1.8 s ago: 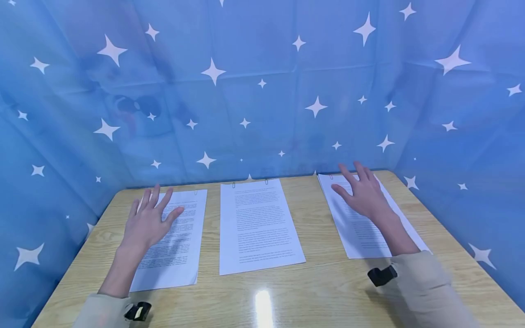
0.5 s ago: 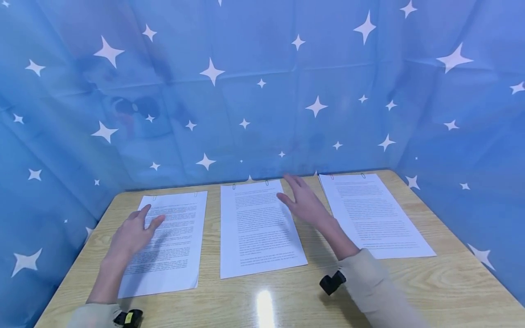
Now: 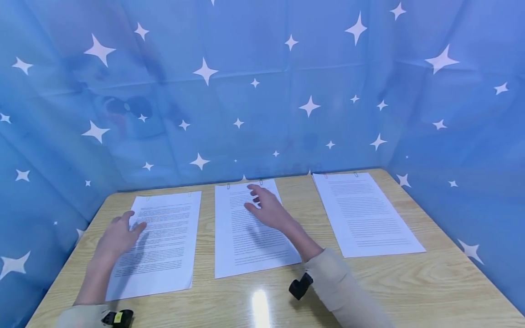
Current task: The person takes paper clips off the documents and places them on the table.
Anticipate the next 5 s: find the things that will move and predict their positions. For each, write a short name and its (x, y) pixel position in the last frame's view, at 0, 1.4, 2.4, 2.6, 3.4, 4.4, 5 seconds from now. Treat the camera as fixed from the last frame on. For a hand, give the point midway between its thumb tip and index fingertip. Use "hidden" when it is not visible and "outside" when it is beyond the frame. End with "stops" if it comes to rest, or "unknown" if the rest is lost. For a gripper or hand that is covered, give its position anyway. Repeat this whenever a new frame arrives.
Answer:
printed paper stack with bold dense text: (160, 242) (160, 242) (155, 243) (156, 241) (184, 228) (229, 214) (256, 215)
yellow paper clip: (148, 200) (148, 200) (142, 186) (142, 183) (162, 169) (189, 155) (221, 155)
yellow paper clip: (190, 195) (190, 195) (191, 186) (193, 183) (213, 166) (250, 148) (284, 151)
left hand: (143, 219) (129, 238) (126, 232) (128, 229) (156, 219) (199, 212) (226, 214)
right hand: (252, 195) (208, 224) (206, 218) (202, 221) (227, 205) (271, 191) (300, 199)

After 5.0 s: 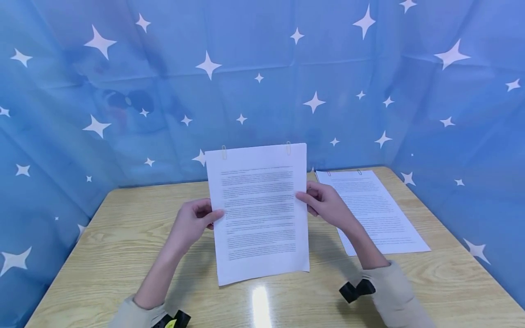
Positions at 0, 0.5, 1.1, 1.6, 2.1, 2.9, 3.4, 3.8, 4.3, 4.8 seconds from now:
printed paper stack with bold dense text: (260, 213) (274, 212) (277, 215) (275, 222) (278, 226) (281, 227) stops
yellow paper clip: (224, 152) (239, 151) (242, 154) (238, 165) (236, 173) (222, 172) (209, 179) (203, 198) (205, 216) (207, 233)
yellow paper clip: (289, 148) (302, 150) (305, 151) (301, 156) (299, 160) (302, 159) (306, 158) stops
left hand: (229, 212) (242, 214) (242, 186) (240, 170) (241, 172) (226, 168) (213, 178) (208, 196) (206, 216) (208, 233)
right hand: (304, 197) (314, 195) (316, 195) (313, 196) (314, 199) (316, 197) stops

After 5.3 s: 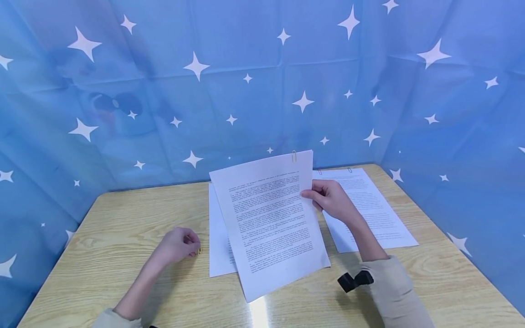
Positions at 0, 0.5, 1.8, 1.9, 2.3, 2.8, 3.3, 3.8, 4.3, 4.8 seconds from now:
yellow paper clip: (294, 156) (294, 157) (293, 156) (293, 156) (291, 157) (290, 158) (289, 159) (287, 161) (283, 162) (283, 164)
left hand: (204, 247) (205, 253) (202, 232) (204, 230) (210, 219) (223, 210) (234, 183) (244, 172) (260, 169) (273, 168)

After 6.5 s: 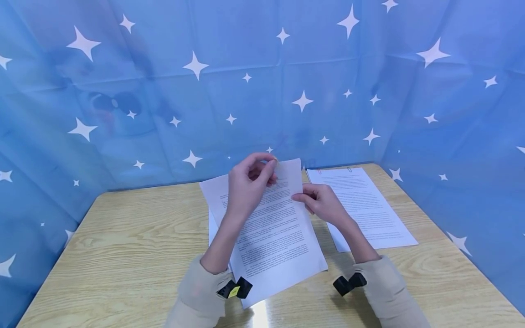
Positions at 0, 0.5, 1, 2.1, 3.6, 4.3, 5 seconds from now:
printed paper stack with bold dense text: (266, 230) (267, 228) (268, 226) (269, 224) (268, 226) (268, 226) (270, 218)
yellow paper clip: (276, 161) (261, 176) (238, 191) (200, 227) (192, 260) stops
left hand: (283, 162) (267, 174) (244, 190) (205, 224) (195, 255) (210, 227) (233, 206)

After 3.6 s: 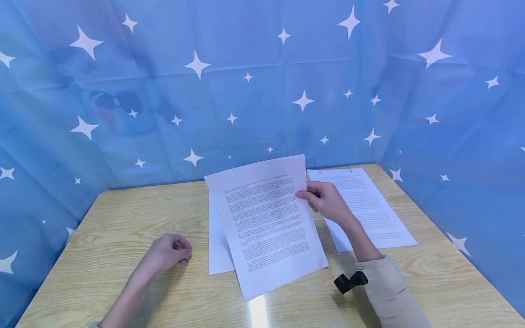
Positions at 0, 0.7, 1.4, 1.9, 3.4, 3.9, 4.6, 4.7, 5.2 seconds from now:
printed paper stack with bold dense text: (268, 225) (268, 225) (270, 217) (268, 208) (187, 207) (168, 212) (147, 222) (147, 223) (145, 231)
left hand: (195, 253) (210, 226) (233, 205) (232, 213) (154, 201) (134, 205) (113, 215) (113, 216) (115, 220)
right hand: (303, 194) (304, 194) (306, 189) (309, 186) (239, 203) (219, 210) (195, 219) (193, 220) (189, 225)

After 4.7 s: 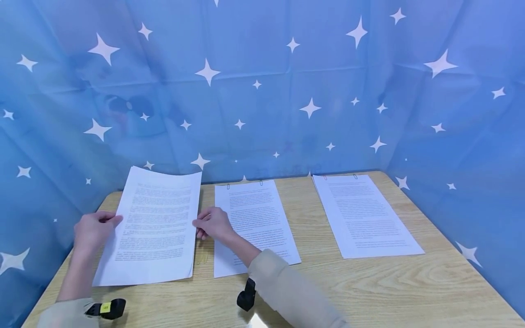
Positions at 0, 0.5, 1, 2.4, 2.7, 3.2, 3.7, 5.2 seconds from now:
left hand: (122, 217) (123, 221) (120, 224) (165, 215) (184, 215) (205, 218) (216, 218) (223, 226)
right hand: (200, 222) (196, 228) (195, 229) (235, 208) (250, 205) (276, 208) (291, 211) (294, 213)

